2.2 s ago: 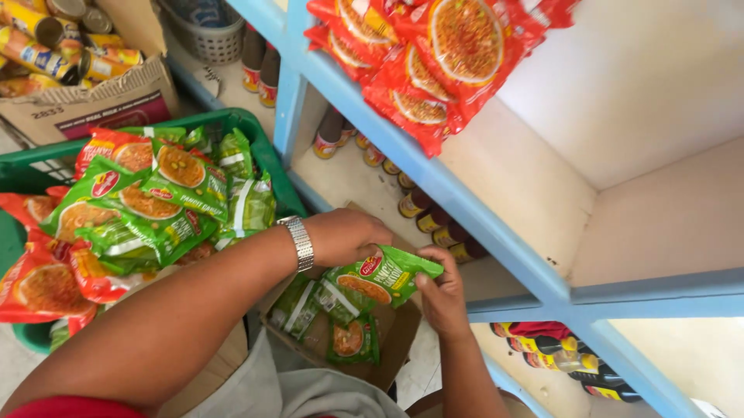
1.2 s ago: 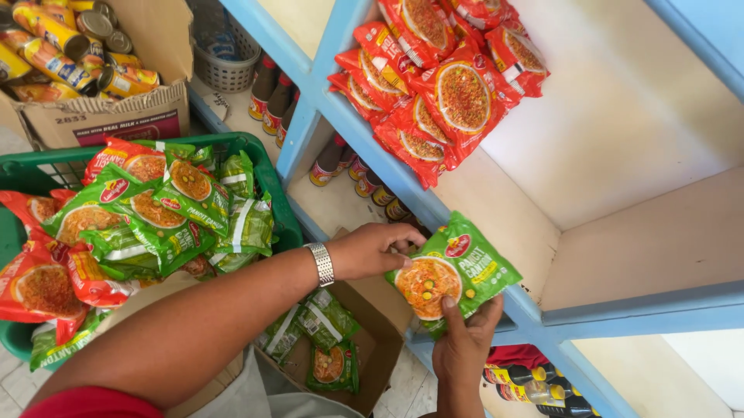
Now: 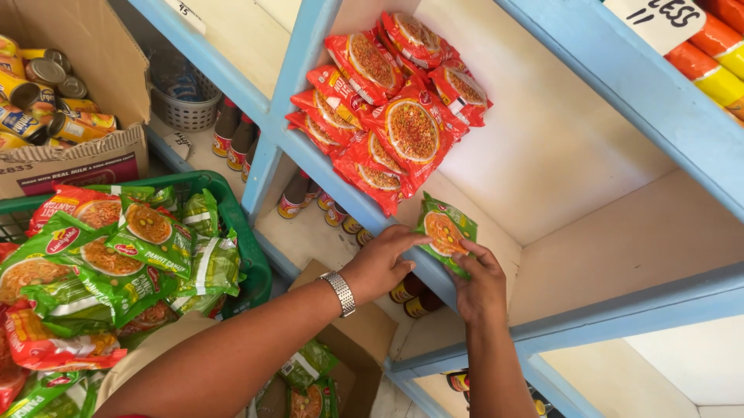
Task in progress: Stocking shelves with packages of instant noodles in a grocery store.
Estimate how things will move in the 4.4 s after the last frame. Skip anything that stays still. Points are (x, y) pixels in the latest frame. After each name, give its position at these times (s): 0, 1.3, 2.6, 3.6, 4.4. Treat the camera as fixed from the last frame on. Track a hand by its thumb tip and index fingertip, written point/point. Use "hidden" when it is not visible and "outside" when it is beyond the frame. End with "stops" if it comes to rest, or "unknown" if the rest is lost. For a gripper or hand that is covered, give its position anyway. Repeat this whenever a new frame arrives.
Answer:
green instant noodle packet: (446, 233) (455, 178) (501, 208) stops
green instant noodle packet: (307, 362) (307, 362) (330, 357) (385, 307) (379, 338)
left hand: (411, 266)/(430, 239) (367, 308)/(382, 301) (331, 332)/(341, 324) (370, 321)/(379, 296) (372, 316)/(382, 298)
right hand: (460, 255)/(465, 243) (456, 196)/(470, 191) (328, 373)/(327, 371) (397, 336)/(394, 330) (383, 349)/(377, 324)

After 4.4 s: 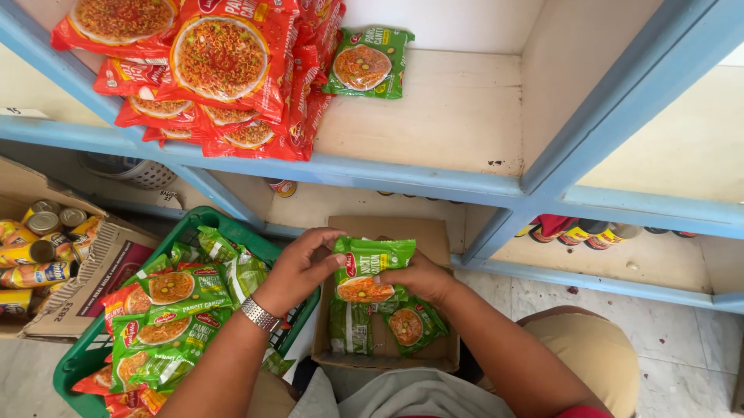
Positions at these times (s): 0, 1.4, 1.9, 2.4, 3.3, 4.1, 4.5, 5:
green instant noodle packet: (372, 269) (370, 262) (383, 269) (406, 253) (430, 124) (419, 59) (409, 44) (409, 30)
left hand: (340, 261)/(343, 237) (336, 261)/(341, 244) (333, 253)/(335, 242) (366, 291)/(367, 246) (383, 159)/(378, 127) (406, 110)/(402, 70) (404, 102)/(410, 75) (405, 111)/(414, 62)
right hand: (378, 279)/(367, 256) (384, 261)/(370, 247) (402, 233)/(385, 229) (443, 210)/(423, 207) (431, 179)/(471, 93) (433, 82)/(454, 50) (433, 66)/(442, 36) (428, 40)/(429, 27)

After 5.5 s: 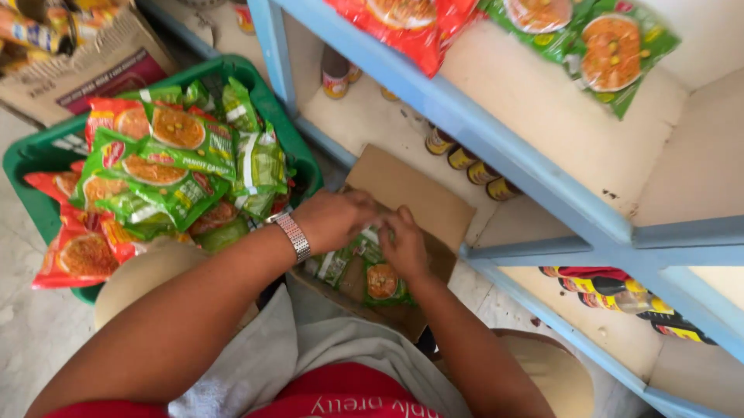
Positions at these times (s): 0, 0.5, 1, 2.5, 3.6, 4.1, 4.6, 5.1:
green instant noodle packet: (387, 282) (397, 279) (391, 257) (401, 230) (400, 161) (444, 160) (505, 150) outside
left hand: (363, 227)/(382, 218) (367, 220)/(387, 219) (362, 222)/(381, 215) (382, 240)/(390, 209) (373, 188)/(382, 149) (390, 190)/(415, 140) (429, 177)/(458, 142) (535, 55)/outside
right hand: (387, 230)/(386, 220) (411, 276)/(423, 259) (394, 259)/(387, 252) (441, 207)/(443, 200) (405, 215)/(430, 188) (463, 199)/(498, 180) (473, 215)/(524, 172) (579, 72)/(627, 25)

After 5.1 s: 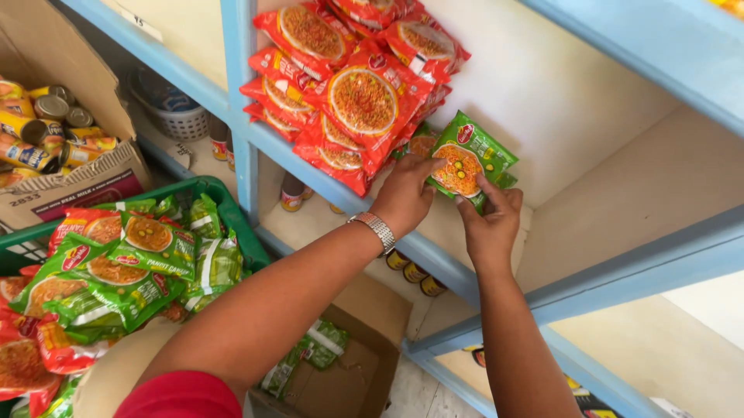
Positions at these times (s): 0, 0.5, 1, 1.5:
green instant noodle packet: (467, 161) (453, 146) stops
left hand: (429, 191)/(443, 161) (436, 180)/(444, 145) (430, 186)/(443, 150) (426, 187)/(432, 152)
right hand: (458, 200)/(477, 175) (453, 169)/(467, 155) (451, 169)/(464, 159) (447, 179)/(457, 154)

